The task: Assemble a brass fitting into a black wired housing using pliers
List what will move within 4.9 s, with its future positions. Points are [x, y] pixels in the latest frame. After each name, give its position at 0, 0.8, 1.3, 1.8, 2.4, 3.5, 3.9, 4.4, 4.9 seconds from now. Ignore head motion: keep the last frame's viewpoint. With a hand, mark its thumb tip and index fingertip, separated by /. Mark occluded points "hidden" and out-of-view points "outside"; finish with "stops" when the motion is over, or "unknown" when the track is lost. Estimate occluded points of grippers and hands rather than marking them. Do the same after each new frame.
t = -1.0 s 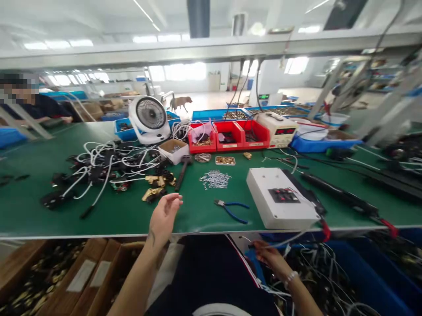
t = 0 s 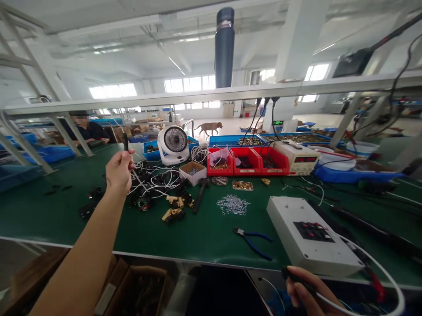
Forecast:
black housing with circuit board and white wire: hidden [133, 222] [236, 232] [246, 227] [244, 227] [234, 225] [231, 224] [224, 224] [242, 245]
white tester cable with black connector: hidden [373, 312] [385, 302] [379, 291] [371, 285] outside [325, 288] stops
left hand: [129, 148]/[133, 153] [118, 107]/[136, 109] [223, 183]/[223, 180] [270, 285]/[279, 275] [262, 272]/[261, 304] outside [220, 224]/[216, 224] [219, 224]/[217, 222] [226, 257]/[220, 256]

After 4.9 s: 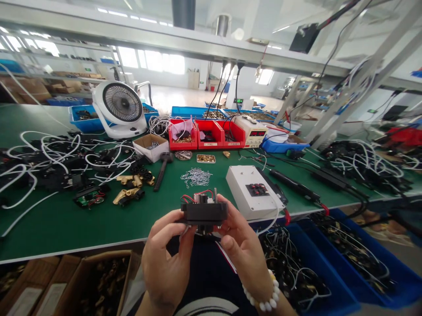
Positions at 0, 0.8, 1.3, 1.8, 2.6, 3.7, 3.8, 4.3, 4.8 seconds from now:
black housing with circuit board and white wire: [204, 212] [220, 224] [222, 230] [223, 231] [217, 239] [176, 202] stops
brass fitting with round black collar: [129, 197] [129, 197] [129, 197] [129, 197] [129, 197] [124, 206] [149, 209] [191, 227] [196, 235]
left hand: [189, 225]/[182, 227] [195, 236]/[188, 242] [196, 237]/[187, 239] [203, 245]/[192, 236] [182, 237]/[188, 234] [125, 197]/[127, 198] [135, 199]/[149, 201] [197, 240]/[192, 210] [205, 248]/[196, 214]
right hand: [222, 235]/[217, 197] [237, 227]/[222, 202] [240, 235]/[228, 204] [247, 248]/[230, 198] [205, 264]/[226, 212] [189, 212]/[195, 198] [186, 217]/[186, 205] [193, 252]/[185, 219] [195, 251]/[199, 220]

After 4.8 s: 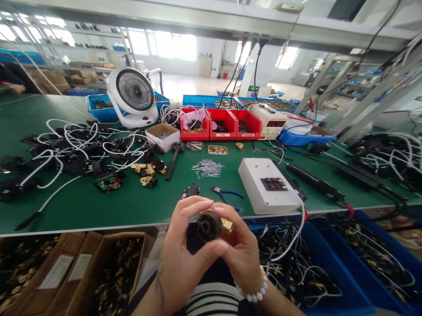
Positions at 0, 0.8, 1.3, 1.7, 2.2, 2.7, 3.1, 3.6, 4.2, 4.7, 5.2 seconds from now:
brass fitting with round black collar: [212, 226] [205, 214] [194, 206] [192, 213] [195, 222] [188, 228] [180, 228] [176, 232] [174, 233] [169, 231] [166, 232]
blue-handled pliers: [226, 195] [222, 198] [257, 210] [257, 237] [238, 227] [235, 230] [227, 228] [223, 227] [221, 227] [213, 222] [212, 224]
left hand: [221, 240]/[211, 205] [199, 207]/[214, 210] [200, 213]/[200, 194] [204, 219]/[195, 194] [214, 232]/[200, 206] [213, 234]/[201, 212] [208, 228]/[192, 213] [204, 231]/[194, 220] [202, 229]/[193, 224] [198, 227]/[190, 219] [199, 229]/[189, 220]
right hand: [211, 241]/[215, 212] [233, 196]/[225, 206] [265, 209]/[242, 214] [242, 234]/[217, 222] [224, 218]/[218, 260] [219, 225]/[211, 268] [212, 219]/[204, 261] [206, 223]/[202, 270] [205, 220]/[201, 266] [198, 218]/[199, 267] [197, 218]/[195, 266]

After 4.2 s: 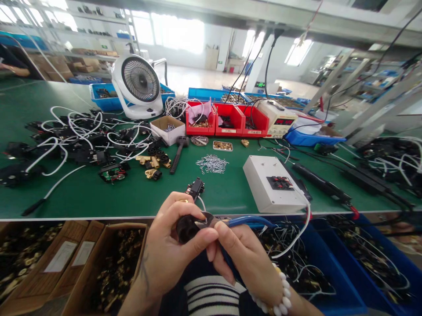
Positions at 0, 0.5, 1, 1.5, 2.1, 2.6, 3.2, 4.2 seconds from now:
brass fitting with round black collar: [189, 227] [186, 226] [185, 226] [180, 223] [179, 216] [179, 217] [188, 225] [163, 211]
blue-handled pliers: [234, 224] [227, 218] [225, 220] [220, 218] [224, 201] [226, 193] [210, 186] [210, 186]
left hand: [212, 225]/[203, 219] [208, 223]/[200, 214] [210, 224]/[198, 215] [206, 222]/[193, 211] [206, 223]/[188, 201] [201, 224]/[189, 198] [214, 242]/[190, 188] [182, 211]/[172, 190]
right hand: [217, 216]/[210, 261] [210, 214]/[208, 262] [208, 213]/[204, 260] [203, 210]/[200, 259] [220, 186]/[208, 209] [223, 194]/[222, 190] [202, 211]/[194, 211] [173, 223]/[172, 229]

